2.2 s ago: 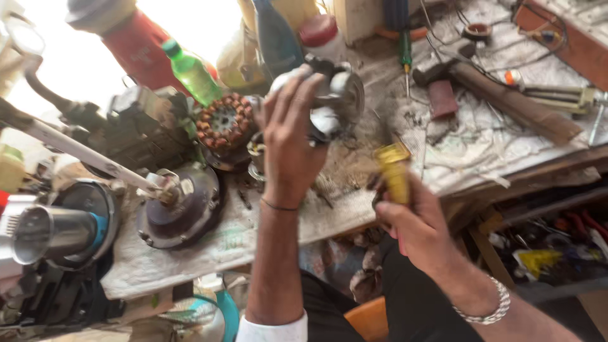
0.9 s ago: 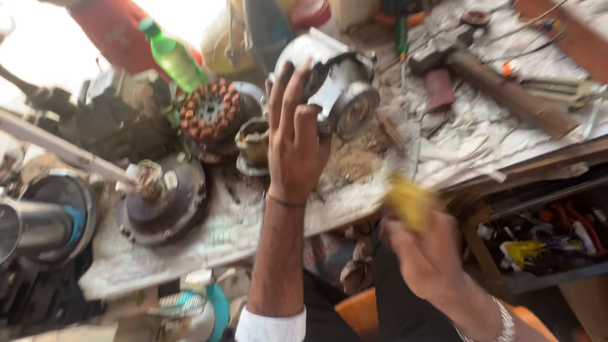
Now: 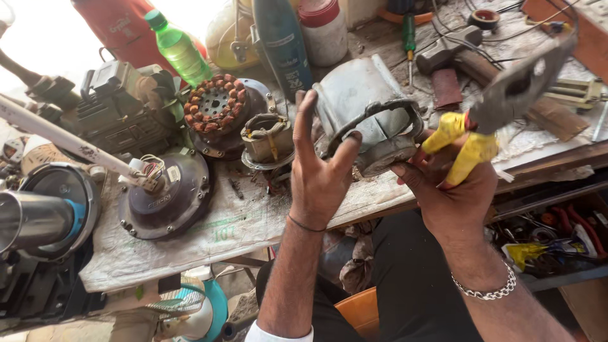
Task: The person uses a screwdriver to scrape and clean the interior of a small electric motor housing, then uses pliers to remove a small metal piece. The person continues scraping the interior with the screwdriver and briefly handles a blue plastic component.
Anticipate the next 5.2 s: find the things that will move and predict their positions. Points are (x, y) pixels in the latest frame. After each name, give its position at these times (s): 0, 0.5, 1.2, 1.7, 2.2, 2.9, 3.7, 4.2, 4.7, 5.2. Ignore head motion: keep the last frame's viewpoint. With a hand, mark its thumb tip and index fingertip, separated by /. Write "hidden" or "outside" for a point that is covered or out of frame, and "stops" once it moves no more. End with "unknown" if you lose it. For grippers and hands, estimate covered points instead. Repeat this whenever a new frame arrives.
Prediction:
silver metal motor housing: (367, 114) (361, 130) (382, 159) (381, 160) (356, 148) (340, 101) (333, 100) stops
pliers with yellow and red handles: (470, 131) (448, 157) (476, 113) (475, 112) (464, 111) (450, 178) (444, 249) (372, 199) (418, 245) (423, 246)
left hand: (353, 135)/(353, 135) (353, 168)/(321, 105) (394, 198)/(336, 137) (395, 199)/(337, 141) (374, 181)/(311, 128) (296, 117)/(342, 95) (292, 114)/(334, 92) (287, 106)/(327, 86) (292, 106)/(328, 85) (297, 100)/(333, 83)
right hand: (401, 169)/(428, 152) (407, 168)/(422, 155) (425, 149)/(444, 152) (426, 151)/(445, 151) (417, 141)/(437, 143) (411, 208)/(417, 203) (383, 231)/(383, 222) (373, 234)/(369, 228) (372, 257)/(374, 247) (373, 257)/(382, 242)

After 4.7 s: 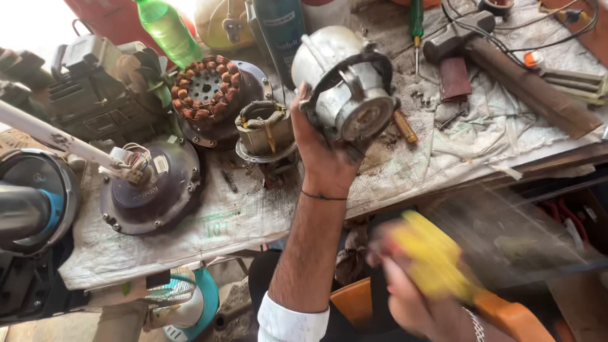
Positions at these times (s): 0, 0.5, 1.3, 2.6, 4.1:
silver metal motor housing: (344, 84) (344, 87) (343, 94) (363, 140) (361, 128)
pliers with yellow and red handles: (432, 249) (443, 253) (384, 204) (365, 86) (365, 86)
green-handled screwdriver: (416, 32) (416, 32) (416, 32) (416, 32) (416, 10)
left hand: (297, 93)/(337, 70) (303, 87)/(342, 69) (292, 105)/(339, 78) (326, 188)/(343, 199) (392, 128)/(343, 102)
right hand: (380, 257)/(382, 248) (383, 260)/(394, 245) (385, 253)/(380, 236) (366, 164)/(374, 105) (411, 61)/(423, 44)

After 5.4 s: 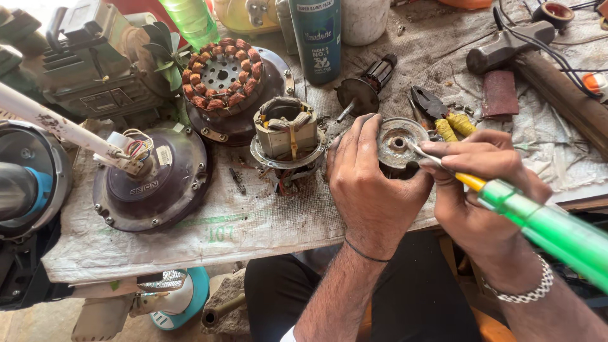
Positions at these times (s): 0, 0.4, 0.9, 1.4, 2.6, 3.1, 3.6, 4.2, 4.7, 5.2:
green-handled screwdriver: (513, 203) (542, 139) (540, 160) (549, 149) (561, 163) (524, 165) (512, 204) (504, 151) (512, 167) (488, 202)
left hand: (427, 151)/(373, 115) (433, 153)/(375, 119) (438, 152)/(376, 119) (441, 150)/(377, 117) (440, 152)/(377, 118) (439, 150)/(376, 120) (437, 143)/(379, 117) (438, 148)/(378, 118) (440, 147)/(378, 118) (434, 144)/(378, 119)
right hand: (428, 158)/(450, 161) (442, 130)/(460, 123) (458, 140)/(510, 113) (477, 142)/(537, 117) (559, 157)/(554, 164) (584, 167)/(544, 184) (540, 211)/(510, 227) (552, 143)/(534, 171) (586, 167)/(548, 195) (521, 218)/(503, 225)

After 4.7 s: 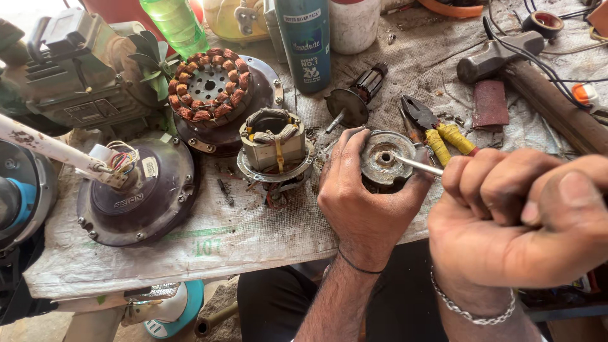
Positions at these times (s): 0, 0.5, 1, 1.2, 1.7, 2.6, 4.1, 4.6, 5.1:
silver metal motor housing: (386, 163) (386, 164) (384, 166) (386, 165) (387, 165) (374, 167) (384, 169) (395, 168) (389, 170)
green-handled screwdriver: (494, 190) (476, 242) (499, 167) (498, 177) (494, 171) (463, 181) (474, 266) (506, 222) (475, 217)
left hand: (427, 160)/(364, 130) (421, 157)/(363, 132) (424, 163)/(360, 132) (424, 163)/(362, 131) (426, 168)/(367, 133) (410, 170)/(371, 140) (423, 163)/(369, 138) (431, 185)/(366, 136) (427, 168)/(366, 144)
right hand: (574, 187)/(536, 213) (505, 242)/(490, 246) outside/(556, 196) (599, 164)/(555, 203) outside/(567, 199) (545, 182)/(515, 211) (474, 266)/(474, 272) (575, 233)/(545, 257) (525, 227)/(514, 245)

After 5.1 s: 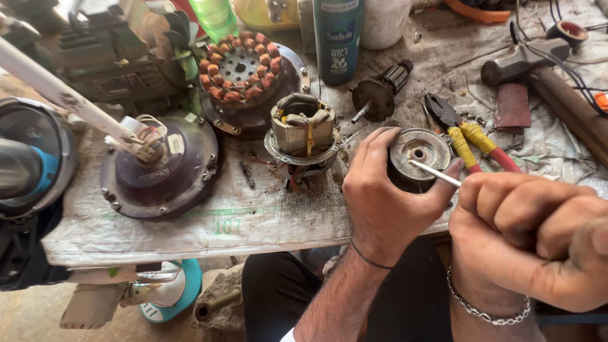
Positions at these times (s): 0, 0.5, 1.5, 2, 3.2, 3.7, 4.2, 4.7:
silver metal motor housing: (419, 160) (422, 157) (423, 154) (423, 158) (425, 153) (432, 155) (431, 155) (436, 147)
green-handled screwdriver: (508, 209) (499, 243) (496, 208) (498, 198) (506, 211) (529, 215) (537, 208) (527, 233)
left hand: (459, 159)/(397, 132) (457, 177)/(391, 125) (458, 180)/(394, 127) (469, 185)/(396, 132) (461, 177)/(393, 124) (469, 181)/(398, 129) (471, 179)/(405, 110) (465, 161)/(412, 116)
right hand: (565, 218)/(546, 238) (541, 252)/(504, 249) (531, 235)/(520, 244) (581, 242)/(547, 242) (554, 243)/(537, 248) outside/(562, 248) outside/(573, 244) (586, 243)/(533, 245)

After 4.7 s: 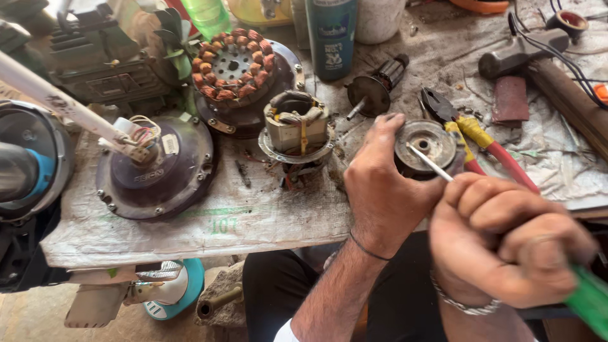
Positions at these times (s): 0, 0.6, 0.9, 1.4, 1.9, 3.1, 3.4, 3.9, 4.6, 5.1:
silver metal motor housing: (424, 152) (418, 158) (418, 160) (411, 158) (412, 158) (406, 159) (400, 160) (413, 160) (426, 161) (421, 158)
green-handled screwdriver: (508, 233) (544, 208) (539, 208) (539, 205) (528, 216) (511, 192) (518, 160) (555, 178) (580, 194) (543, 201)
left hand: (452, 165)/(400, 123) (452, 168)/(390, 124) (458, 172)/(392, 122) (458, 150)/(391, 123) (463, 151)/(401, 126) (446, 155)/(403, 126) (432, 171)/(407, 131) (450, 177)/(423, 131) (460, 177)/(427, 125) (460, 165)/(426, 122)
right hand: (559, 241)/(515, 245) outside/(585, 249) outside/(574, 236) outside/(555, 233) (584, 210)/(526, 236) (599, 200)/(533, 222) (596, 146)/(543, 184) outside/(607, 214) outside/(594, 215) (607, 174)/(550, 213)

